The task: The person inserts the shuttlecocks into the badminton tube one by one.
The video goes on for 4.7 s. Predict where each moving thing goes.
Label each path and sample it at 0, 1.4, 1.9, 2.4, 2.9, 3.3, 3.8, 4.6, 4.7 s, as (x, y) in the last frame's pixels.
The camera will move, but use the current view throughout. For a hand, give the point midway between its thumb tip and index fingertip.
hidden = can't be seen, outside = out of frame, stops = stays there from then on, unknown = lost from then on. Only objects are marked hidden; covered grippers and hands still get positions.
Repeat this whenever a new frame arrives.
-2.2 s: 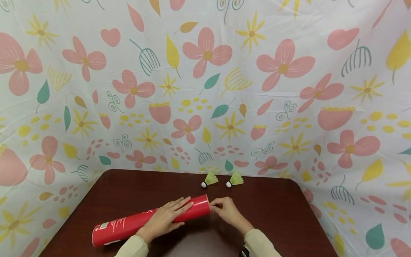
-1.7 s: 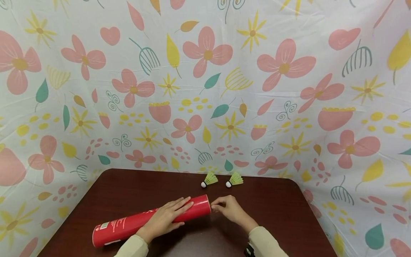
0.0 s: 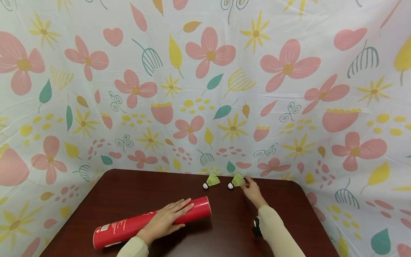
yellow shuttlecock: (236, 181) (234, 187) (231, 185) (228, 187) (222, 194) (217, 200) (213, 201) stops
right hand: (250, 180) (248, 189) (246, 187) (243, 189) (237, 197) (230, 203) (225, 206) (219, 206) (219, 206)

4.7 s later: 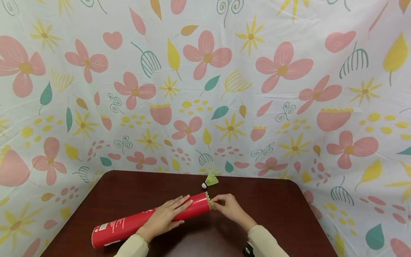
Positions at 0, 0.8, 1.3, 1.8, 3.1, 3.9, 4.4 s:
yellow shuttlecock: (210, 181) (210, 181) (210, 181) (210, 181) (208, 182) (210, 188) (213, 188)
right hand: (217, 205) (214, 208) (217, 199) (224, 181) (221, 183) (223, 188) (227, 188)

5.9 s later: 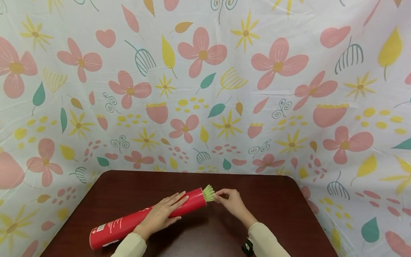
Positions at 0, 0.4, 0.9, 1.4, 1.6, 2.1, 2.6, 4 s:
red badminton tube: (148, 218) (149, 217) (148, 218) (149, 218) (148, 219) (149, 219) (147, 218) (135, 219)
left hand: (191, 209) (191, 208) (191, 209) (191, 209) (191, 209) (191, 209) (189, 203) (178, 198)
right hand: (220, 197) (217, 197) (215, 198) (211, 200) (210, 200) (215, 201) (232, 204) (242, 213)

